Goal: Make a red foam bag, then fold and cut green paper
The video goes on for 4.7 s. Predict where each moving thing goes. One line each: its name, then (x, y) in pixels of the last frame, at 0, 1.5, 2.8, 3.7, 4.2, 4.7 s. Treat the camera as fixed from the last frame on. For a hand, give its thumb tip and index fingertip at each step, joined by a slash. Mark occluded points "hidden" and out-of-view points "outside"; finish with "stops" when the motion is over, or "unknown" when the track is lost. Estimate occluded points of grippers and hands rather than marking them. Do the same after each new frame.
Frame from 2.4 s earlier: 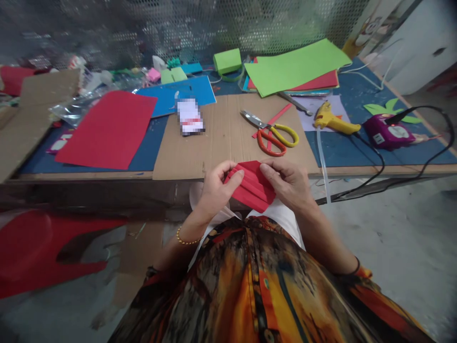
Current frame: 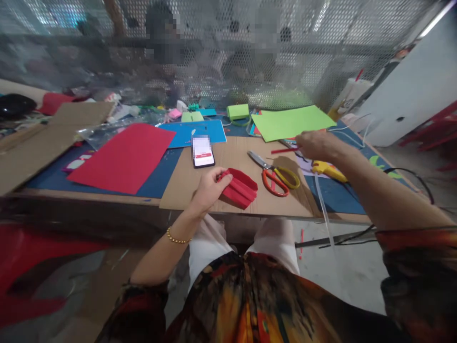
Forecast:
red foam bag: (239, 189) (249, 231) (241, 204) (242, 194) stops
long red foam strip: (291, 150) (264, 203) (272, 185) (266, 210) (221, 202) (216, 189)
left hand: (232, 176)/(232, 177) (252, 218)/(253, 206) (239, 191)/(226, 167) (262, 194)/(255, 200) (246, 187)/(237, 193) (243, 177)/(237, 183)
right hand: (291, 142)/(301, 148) (250, 217)/(255, 217) (248, 189)/(255, 193) (256, 198)/(258, 209) (278, 176)/(279, 180) unknown

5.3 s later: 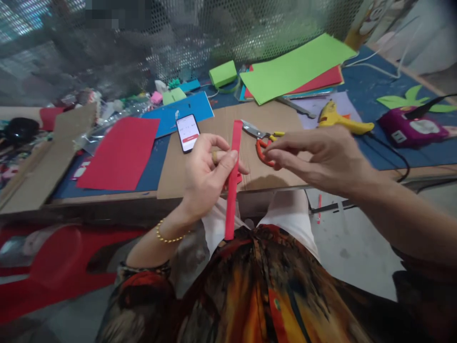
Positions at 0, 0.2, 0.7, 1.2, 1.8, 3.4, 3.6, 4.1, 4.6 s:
long red foam strip: (233, 179) (261, 175) (275, 170) (290, 156) (242, 112) (250, 117) (252, 118) stops
yellow hot glue gun: (341, 120) (341, 120) (341, 120) (341, 120) (337, 116) (288, 172) (287, 173) (282, 173) (281, 173)
left hand: (245, 149)/(226, 151) (263, 153)/(250, 158) (221, 179)/(226, 179) (247, 166)/(248, 167) (212, 154)/(206, 162) (232, 162)/(229, 167) stops
right hand: (267, 149)/(267, 159) (245, 144)/(254, 160) (266, 167)/(263, 176) (253, 160)/(249, 163) (346, 120)/(343, 122) (285, 184)/(299, 195) (285, 183)/(301, 197) (277, 183)/(297, 197) (274, 182)/(298, 199)

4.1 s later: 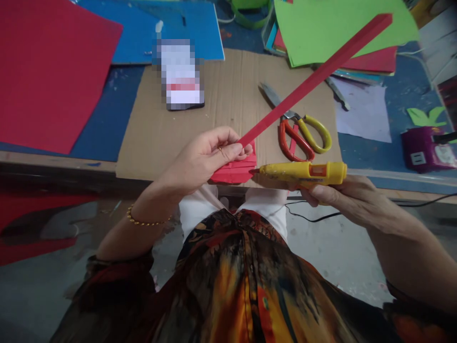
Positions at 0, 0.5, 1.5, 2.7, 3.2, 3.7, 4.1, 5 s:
long red foam strip: (313, 82) (317, 82) (316, 85) (317, 89) (319, 89) (319, 89) (319, 91) (320, 94)

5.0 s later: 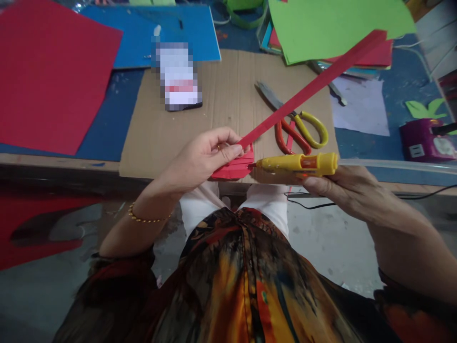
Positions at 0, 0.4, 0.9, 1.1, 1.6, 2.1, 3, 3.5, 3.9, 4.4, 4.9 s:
red foam bag: (231, 165) (232, 164) (232, 163) (233, 167) (236, 161) (235, 161) (232, 161) (230, 159) stops
long red foam strip: (311, 90) (309, 90) (308, 88) (294, 104) (307, 117) (291, 155) (297, 165) stops
yellow hot glue gun: (299, 167) (298, 167) (334, 143) (350, 133) (371, 119) stops
left hand: (252, 148)/(244, 153) (251, 148)/(244, 152) (249, 146)/(243, 151) (250, 149)/(246, 152) (252, 154)/(242, 163) (256, 154)/(246, 166) (239, 153)/(253, 163) (235, 159)/(251, 170) (240, 165)/(251, 174) (240, 172)/(250, 183) (242, 168)/(252, 176)

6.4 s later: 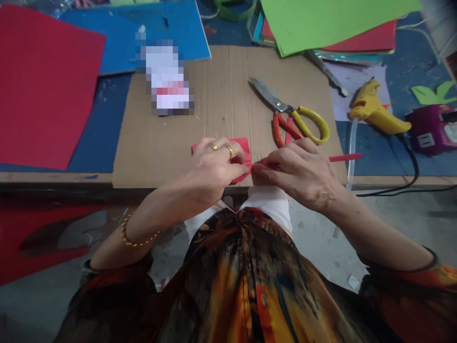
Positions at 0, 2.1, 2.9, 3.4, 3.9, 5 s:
long red foam strip: (301, 162) (284, 160) (254, 166) (228, 164) (226, 169) (245, 131)
left hand: (247, 181)/(246, 183) (230, 158)/(244, 164) (213, 151)/(215, 159) (199, 164)/(197, 173) (197, 168)/(198, 177) unknown
right hand: (260, 167)/(257, 170) (247, 159)/(255, 156) (213, 151)/(219, 144) (251, 164)/(249, 161) (245, 169)/(249, 172) (242, 208)/(237, 215)

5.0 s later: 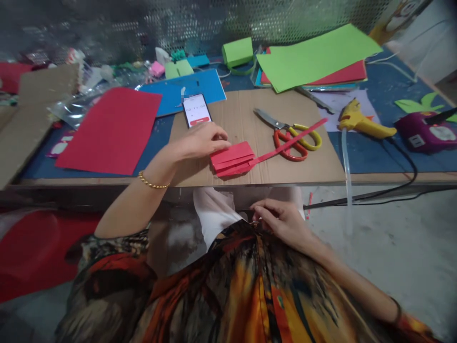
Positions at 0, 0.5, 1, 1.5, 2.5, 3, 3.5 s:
red foam bag: (233, 169) (232, 171) (242, 185) (248, 204) (251, 212) (249, 221) hidden
long red foam strip: (253, 143) (259, 131) (209, 111) (194, 161) (210, 155) (250, 153) (254, 158)
right hand: (255, 203)/(252, 213) (250, 186)/(238, 192) (257, 203)/(253, 183) (260, 208)/(257, 190) (279, 188)/(266, 178) (228, 143)/(245, 146) (246, 142)/(238, 144)

